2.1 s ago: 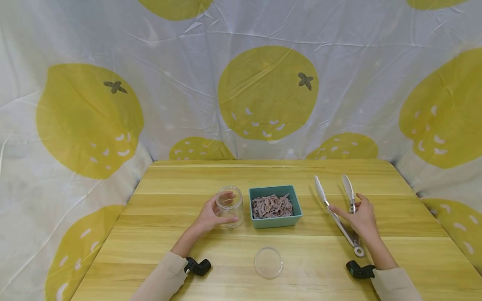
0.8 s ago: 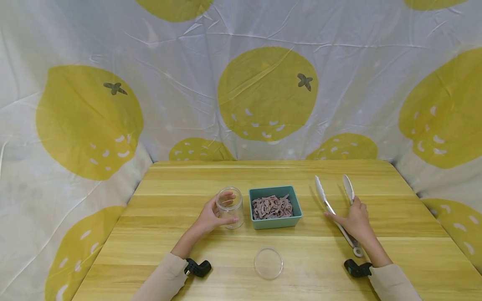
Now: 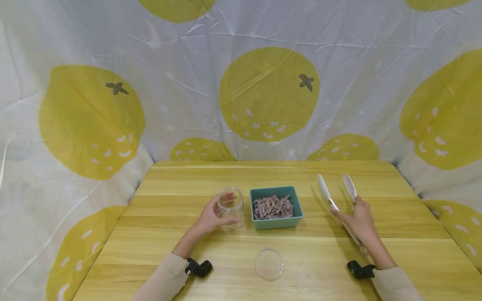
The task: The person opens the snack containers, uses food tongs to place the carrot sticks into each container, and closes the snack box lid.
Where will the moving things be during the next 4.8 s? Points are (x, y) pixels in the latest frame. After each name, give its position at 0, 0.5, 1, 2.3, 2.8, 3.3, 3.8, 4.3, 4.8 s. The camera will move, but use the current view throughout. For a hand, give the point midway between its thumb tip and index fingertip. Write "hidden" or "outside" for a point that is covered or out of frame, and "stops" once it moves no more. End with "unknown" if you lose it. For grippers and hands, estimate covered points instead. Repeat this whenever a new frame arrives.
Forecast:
metal tongs with white tips: (346, 211) (344, 201) (330, 200) (306, 203) stops
right hand: (341, 203) (335, 195) (319, 196) (298, 205) (296, 205) (295, 206) (295, 206) (296, 207) (298, 204)

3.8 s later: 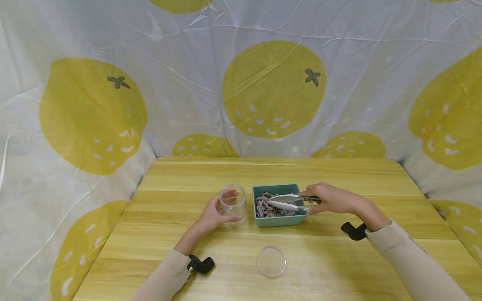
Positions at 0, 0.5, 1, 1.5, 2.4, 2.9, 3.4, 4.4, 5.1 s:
metal tongs with white tips: (309, 203) (310, 204) (310, 202) (308, 203) (307, 204) (308, 201) (313, 196) (302, 182) (277, 181)
bunch of purplish snack sticks: hidden hidden hidden hidden (272, 204) (270, 200) (271, 194) (258, 181) (234, 185)
right hand: (298, 205) (300, 205) (302, 203) (298, 204) (297, 205) (299, 202) (303, 198) (293, 183) (269, 183)

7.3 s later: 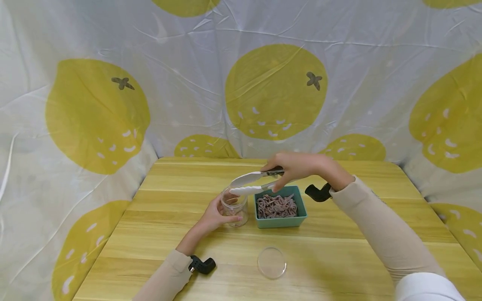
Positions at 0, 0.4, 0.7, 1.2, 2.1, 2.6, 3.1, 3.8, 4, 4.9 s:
metal tongs with white tips: (270, 180) (286, 179) (299, 188) (306, 194) (306, 197) (307, 198) stops
right hand: (261, 182) (278, 182) (288, 189) (299, 196) (300, 199) (300, 202) stops

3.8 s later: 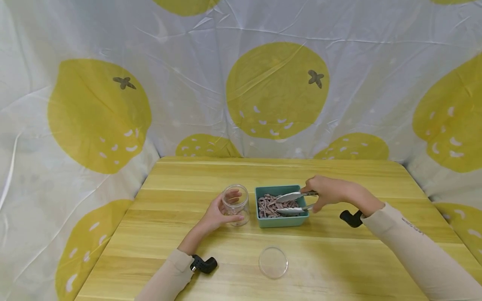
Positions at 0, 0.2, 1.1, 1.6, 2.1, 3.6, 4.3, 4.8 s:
metal tongs with white tips: (310, 200) (310, 200) (309, 201) (312, 200) (315, 195) (284, 179) (271, 183) (270, 182)
bunch of purplish snack sticks: hidden hidden (277, 206) (277, 203) (276, 198) (241, 186) (231, 193) hidden
right hand: (301, 203) (302, 203) (301, 204) (304, 202) (307, 197) (277, 182) (263, 186) (263, 186)

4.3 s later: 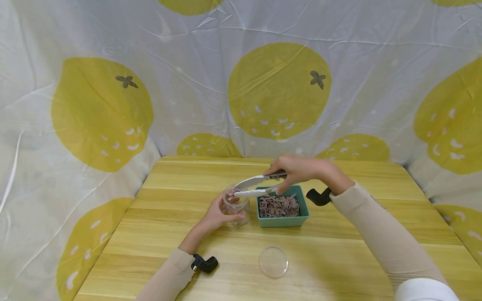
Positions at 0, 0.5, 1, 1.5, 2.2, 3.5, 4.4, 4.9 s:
metal tongs with white tips: (273, 182) (271, 182) (283, 179) (303, 189) (304, 197) (306, 197) (302, 197) (300, 198)
right hand: (265, 185) (264, 185) (276, 181) (295, 190) (297, 198) (299, 199) (294, 200) (292, 201)

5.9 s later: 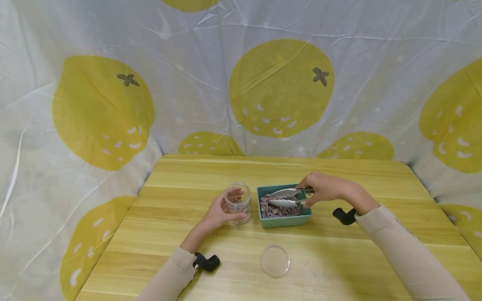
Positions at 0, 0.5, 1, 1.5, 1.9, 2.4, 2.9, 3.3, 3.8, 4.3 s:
metal tongs with white tips: (304, 196) (309, 196) (314, 194) (316, 187) (309, 181) (289, 181) (278, 184) (275, 185) (274, 185) (279, 182)
bunch of purplish snack sticks: (271, 198) (272, 197) (274, 193) (273, 185) (263, 180) (244, 182) (236, 188) (233, 190) hidden hidden
right hand: (295, 199) (301, 199) (306, 196) (307, 189) (299, 183) (280, 183) (271, 187) (267, 188) (267, 188) (271, 185)

